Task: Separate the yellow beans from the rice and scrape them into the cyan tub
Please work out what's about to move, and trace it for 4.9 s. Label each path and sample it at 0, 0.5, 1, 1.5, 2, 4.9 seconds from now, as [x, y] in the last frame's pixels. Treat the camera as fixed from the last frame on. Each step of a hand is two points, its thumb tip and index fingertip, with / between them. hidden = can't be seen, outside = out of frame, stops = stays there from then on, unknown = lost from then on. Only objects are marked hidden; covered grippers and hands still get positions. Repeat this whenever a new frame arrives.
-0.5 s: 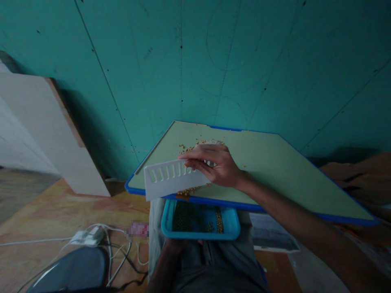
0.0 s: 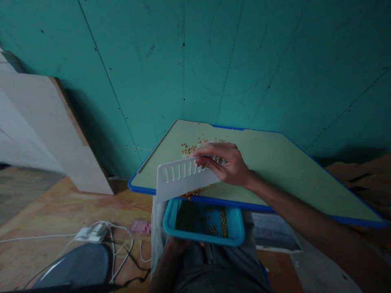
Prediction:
white slotted plastic scraper: [188, 177] [191, 178] [196, 181] [203, 181] [209, 182] [185, 123]
small batch of yellow beans: [195, 192] [198, 194] [203, 196] [210, 195] [213, 196] hidden
right hand: [196, 162]/[191, 159] [201, 163]/[197, 160] [207, 167]/[203, 164] [215, 168]/[210, 164] [222, 171]/[217, 168] [196, 119]/[191, 120]

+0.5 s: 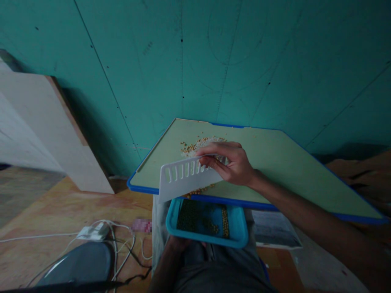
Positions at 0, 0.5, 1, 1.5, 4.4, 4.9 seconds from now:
white slotted plastic scraper: [191, 177] [195, 179] [203, 180] [208, 181] [184, 121] [199, 125]
small batch of yellow beans: [197, 192] [203, 194] [210, 193] [213, 194] hidden hidden
right hand: [200, 162]/[196, 158] [207, 165]/[202, 162] [215, 167]/[210, 162] [222, 169]/[217, 166] [195, 117]/[191, 118] unknown

